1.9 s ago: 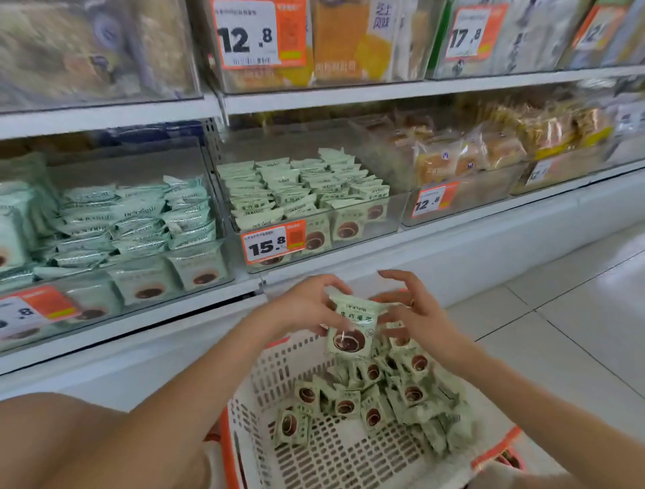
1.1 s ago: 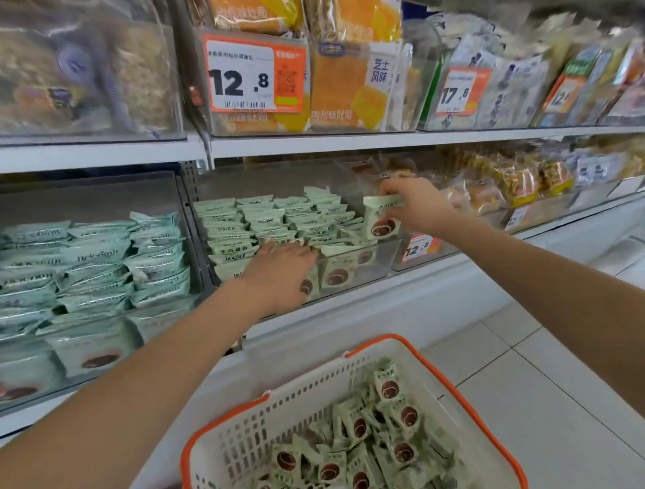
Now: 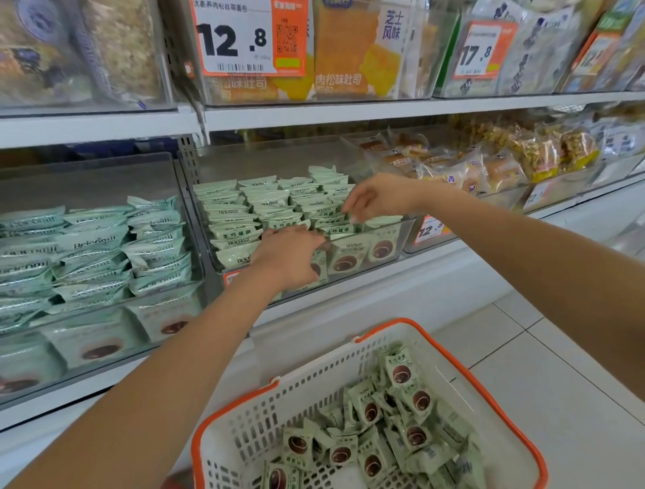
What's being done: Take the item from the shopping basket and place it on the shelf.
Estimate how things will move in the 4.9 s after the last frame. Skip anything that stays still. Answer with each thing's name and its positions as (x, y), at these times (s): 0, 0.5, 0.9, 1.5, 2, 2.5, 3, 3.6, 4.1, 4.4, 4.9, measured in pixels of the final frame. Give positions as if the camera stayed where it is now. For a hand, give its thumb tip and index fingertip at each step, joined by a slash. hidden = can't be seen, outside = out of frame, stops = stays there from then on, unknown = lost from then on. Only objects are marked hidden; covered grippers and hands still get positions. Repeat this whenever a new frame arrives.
pale green chocolate mochi packet: (297, 447) (297, 447) (297, 447) (297, 447) (299, 441) (302, 438) (343, 393) (273, 179) (212, 172) (208, 165) (208, 165)
left hand: (317, 269)/(328, 241) (316, 265)/(320, 244) (315, 264)/(318, 243) (317, 314)/(336, 309) (275, 456)/(292, 431) (276, 481)/(269, 435) (338, 427)/(334, 360) (271, 273)/(273, 227) (267, 275)/(269, 259) (265, 276)/(263, 261) (324, 346)/(335, 334)
right hand: (352, 223)/(344, 218) (340, 244)/(334, 243) (342, 241)/(335, 243) (416, 311)/(413, 306) (315, 468)/(315, 423) (296, 442)/(307, 435) (332, 400)/(343, 385) (269, 180)/(288, 166) (215, 168)/(236, 160) (225, 164)/(254, 149) (388, 370)/(396, 366)

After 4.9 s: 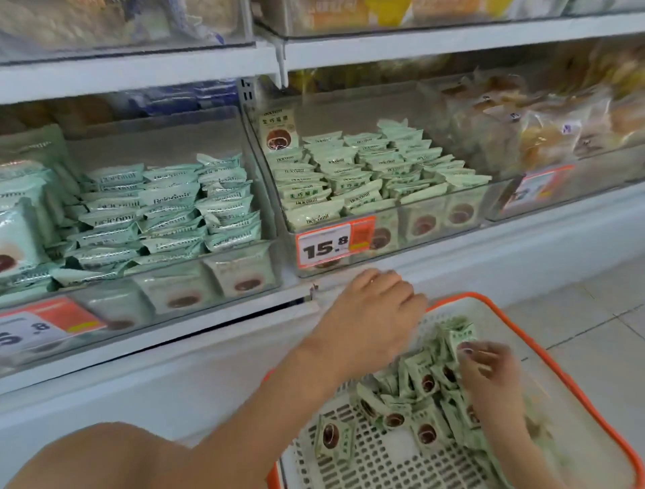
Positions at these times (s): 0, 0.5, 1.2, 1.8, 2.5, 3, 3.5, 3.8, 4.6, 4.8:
pale green chocolate mochi packet: (334, 438) (339, 437) (358, 440) (407, 186) (282, 136) (279, 135) (277, 127) stops
left hand: (399, 317)/(411, 306) (338, 457)/(331, 434) (346, 448)/(343, 446) (335, 238)/(337, 204) (337, 243)/(325, 234) (336, 239)/(325, 231) (335, 240)/(326, 229) (361, 253)/(381, 243) (363, 411)/(363, 378) (362, 417)/(365, 384)
right hand: (460, 347)/(472, 345) outside/(387, 452) (359, 440)/(361, 432) (413, 184)/(417, 162) (280, 132)/(289, 115) (275, 143)/(290, 113) (298, 139)/(319, 103) (460, 178)/(482, 159) (413, 412)/(389, 381) (406, 412)/(390, 384)

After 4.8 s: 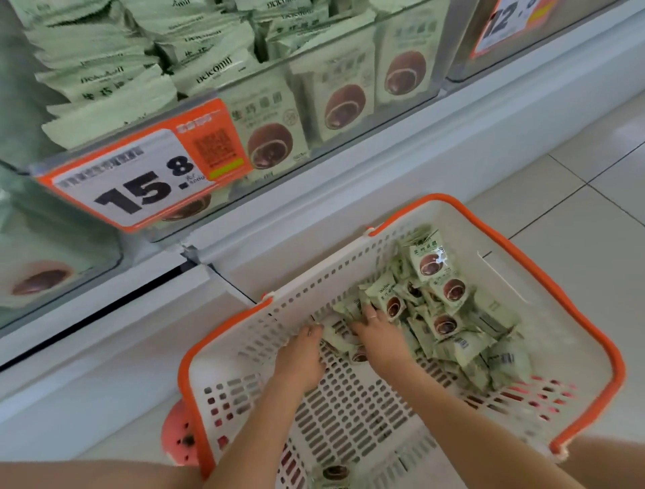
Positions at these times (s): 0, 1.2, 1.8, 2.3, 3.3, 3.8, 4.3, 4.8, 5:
pale green chocolate mochi packet: (357, 354) outside outside outside stops
pale green chocolate mochi packet: (336, 340) (325, 349) (325, 349) (325, 349) (339, 335) (326, 348) (347, 378) outside outside
left hand: (323, 358)/(323, 321) (207, 228)/(180, 143) (150, 141)/(150, 147) (163, 152)/(165, 112) (307, 361)/(316, 338) (335, 396)/(314, 344) (332, 375)/(337, 290) (120, 239)/(126, 172) (96, 232)/(123, 171)
right hand: (370, 340)/(351, 314) outside outside outside (350, 349)/(356, 318) (323, 355)/(333, 357) (338, 360)/(331, 320) outside outside

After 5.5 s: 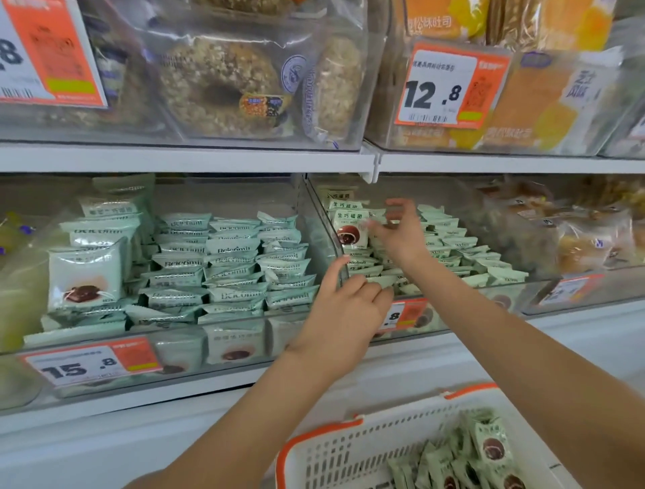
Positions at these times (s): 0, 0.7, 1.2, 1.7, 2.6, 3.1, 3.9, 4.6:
pale green chocolate mochi packet: outside outside outside outside (543, 352) (548, 368) (358, 239) (356, 226)
left hand: (348, 326)/(376, 301) outside outside outside (507, 365)/(513, 310) (519, 381)/(499, 358) (362, 338)/(381, 301) (362, 340)/(382, 300)
right hand: (364, 218)/(385, 202) outside outside outside (573, 369)/(617, 292) (558, 354)/(547, 310) (358, 233)/(356, 213) (349, 240)/(367, 196)

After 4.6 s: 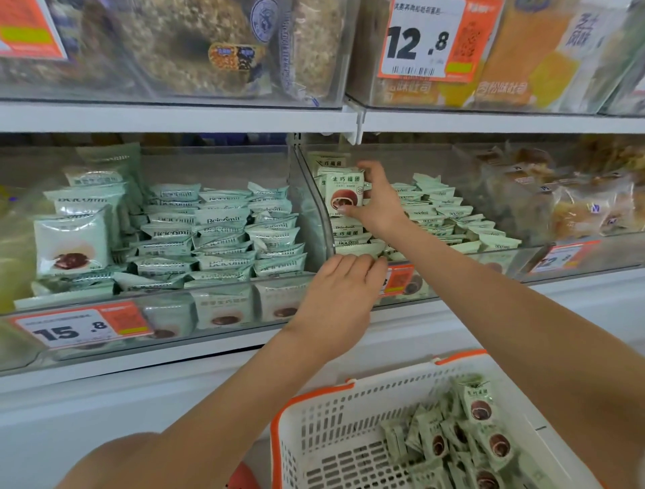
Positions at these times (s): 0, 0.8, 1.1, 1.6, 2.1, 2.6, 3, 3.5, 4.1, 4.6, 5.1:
pale green chocolate mochi packet: (345, 194) (348, 204) (350, 205) (343, 204) stops
pale green chocolate mochi packet: hidden hidden hidden hidden hidden hidden hidden (500, 439) (500, 439) (470, 451) (473, 418)
left hand: (349, 306)/(369, 267) (351, 304)/(370, 266) (360, 292)/(369, 267) (350, 301)/(369, 266) (382, 302)/(410, 278) (439, 428)/(461, 428) (428, 456)/(438, 462) (434, 473)/(436, 453) (469, 425)/(499, 418) (443, 433)/(471, 400) (469, 415)/(466, 403)
right hand: (339, 208)/(357, 163) (347, 218)/(350, 177) (350, 215)/(361, 176) (345, 212)/(356, 172) (413, 187)/(411, 180) (511, 417)/(516, 406) (482, 442)/(517, 424) (470, 476)/(500, 451) (448, 476)/(442, 469) (455, 464)/(488, 445) (444, 415)/(484, 402)

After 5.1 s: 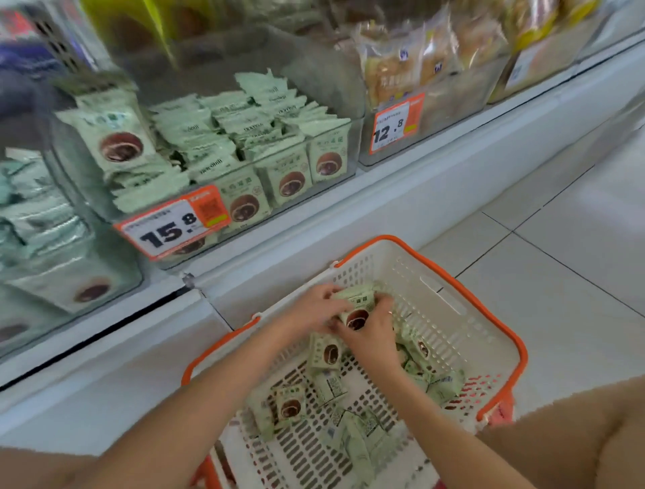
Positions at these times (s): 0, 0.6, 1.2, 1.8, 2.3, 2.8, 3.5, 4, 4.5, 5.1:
pale green chocolate mochi packet: (356, 310) (161, 95) (146, 162) (137, 154) stops
pale green chocolate mochi packet: (290, 404) (290, 404) (290, 404) (290, 404) (288, 402) (291, 385) (232, 171) (137, 178) (142, 183) (142, 183)
left hand: (351, 308)/(351, 298) (156, 248)/(159, 211) (144, 247)/(156, 199) (265, 342)/(287, 329) (265, 412)/(278, 383) (279, 401)/(280, 347) (149, 251)/(104, 182) (77, 193)/(41, 162) (80, 189)/(62, 169) (272, 378)/(293, 353)
right hand: (329, 318)/(365, 290) (149, 99)/(166, 69) (128, 159)/(135, 95) (311, 299)/(317, 288) (300, 423)/(287, 369) (291, 399)/(284, 358) (234, 180)/(236, 142) (136, 187)/(120, 147) (125, 138)/(157, 107) (340, 377)/(348, 341)

